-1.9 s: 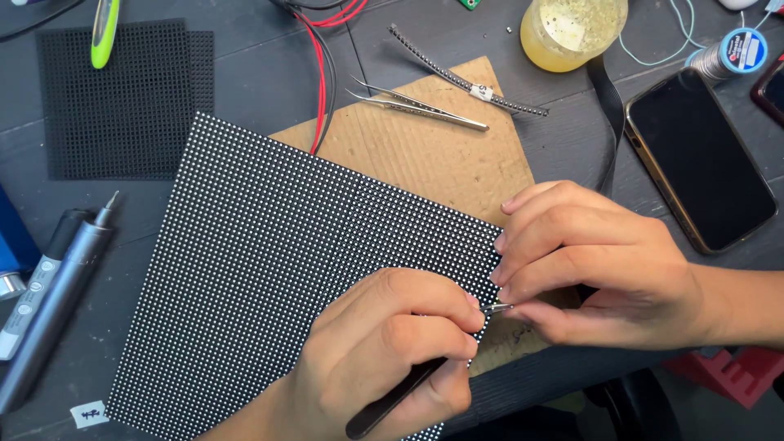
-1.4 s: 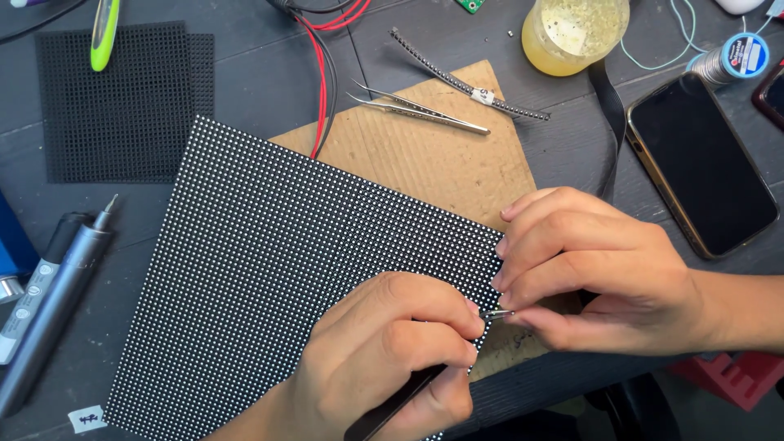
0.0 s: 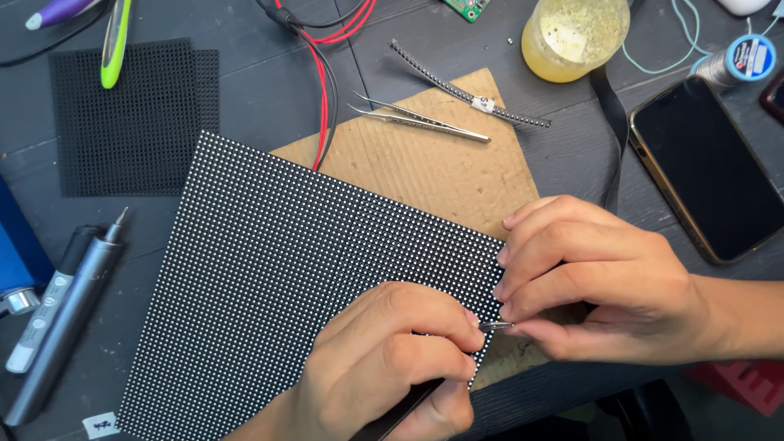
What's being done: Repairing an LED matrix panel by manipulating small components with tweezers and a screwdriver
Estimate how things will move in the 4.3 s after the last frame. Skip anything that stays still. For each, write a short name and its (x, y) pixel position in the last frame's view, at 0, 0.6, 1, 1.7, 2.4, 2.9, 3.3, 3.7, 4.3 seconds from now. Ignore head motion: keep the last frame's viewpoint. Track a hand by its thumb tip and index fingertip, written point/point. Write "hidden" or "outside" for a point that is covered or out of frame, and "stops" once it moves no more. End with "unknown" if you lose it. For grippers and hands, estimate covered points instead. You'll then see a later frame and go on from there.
black tweezers: (419, 392) (449, 379) (483, 366) (496, 365) stops
left hand: (467, 366)/(462, 363) (502, 353)/(493, 350) (535, 342)/(516, 345) (551, 348)/(528, 345) (555, 354)/(532, 345) (552, 354)/(532, 348) (553, 347)/(536, 349) (554, 342)/(535, 347) (549, 339)/(527, 347)
right hand: (514, 331)/(510, 319) (535, 319)/(531, 302) (550, 316)/(557, 301) (554, 311)/(558, 304) (560, 310)/(564, 307) (559, 313)/(563, 305) (560, 312)/(562, 306) (562, 313)/(562, 305) (556, 314)/(560, 311)

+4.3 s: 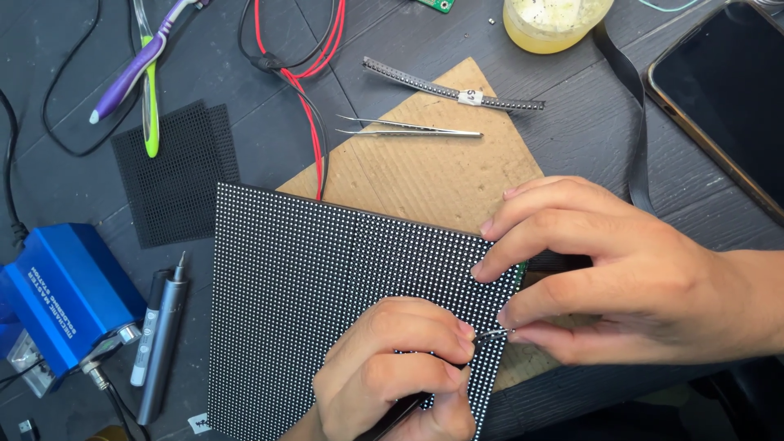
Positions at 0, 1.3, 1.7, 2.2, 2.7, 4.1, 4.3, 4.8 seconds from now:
left hand: (461, 365)/(452, 371) (455, 382)/(444, 372) (455, 374)/(445, 371) (454, 373)/(444, 370) (444, 366)/(436, 372) (443, 379)/(439, 375) (446, 375)/(437, 375) (449, 374)/(439, 371)
right hand: (509, 326)/(517, 321) (500, 333)/(507, 320) (502, 330)/(498, 313) (499, 327)/(501, 314) (497, 330)/(504, 317) stops

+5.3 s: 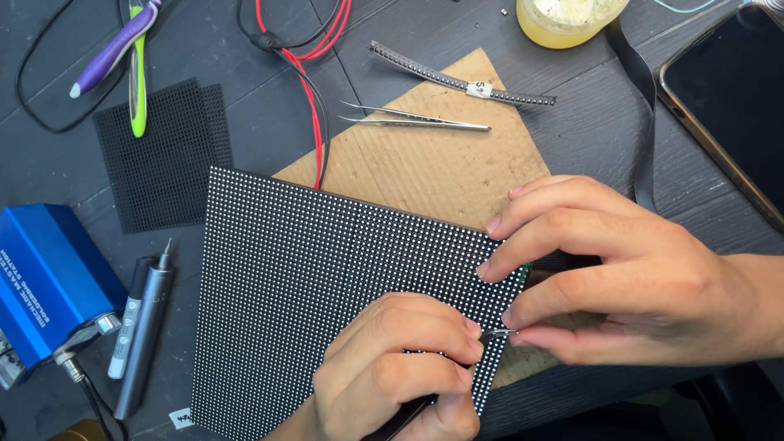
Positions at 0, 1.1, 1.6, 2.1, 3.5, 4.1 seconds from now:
black tweezers: (420, 401) (409, 394) (404, 367) (444, 370) (466, 357) (464, 355)
left hand: (475, 377)/(463, 374) (444, 362)/(447, 377) (440, 349)/(439, 344) (485, 345)/(478, 337) (497, 330)/(492, 344) (491, 323)/(491, 341)
right hand: (513, 336)/(514, 318) (525, 313)/(529, 304) (524, 330)/(531, 314) (541, 321)/(546, 303) (533, 310)/(534, 293) (533, 309)/(528, 288)

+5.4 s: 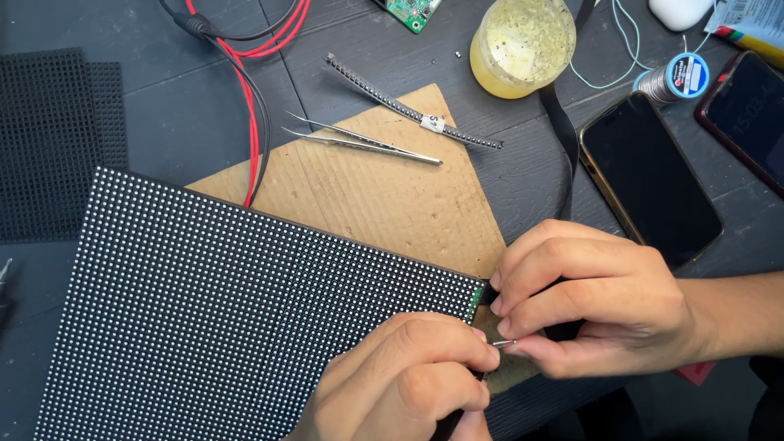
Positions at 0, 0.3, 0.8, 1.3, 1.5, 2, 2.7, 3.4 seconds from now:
black tweezers: (454, 413) (456, 412) (459, 409) (460, 409) (463, 410) (457, 409) (464, 331) (479, 334)
left hand: (489, 377)/(486, 398) (489, 378)/(483, 396) (494, 371)/(486, 396) (500, 378)/(489, 394) (501, 380)/(489, 394) (495, 372)/(486, 388) (490, 311)/(494, 307) (506, 315)/(511, 313)
right hand: (504, 346)/(505, 329) (505, 346)/(506, 329) (508, 346)/(509, 330) (509, 348)/(508, 329) (509, 348)/(509, 330) (513, 351)/(515, 323) (530, 328)/(525, 258) (531, 335)/(527, 264)

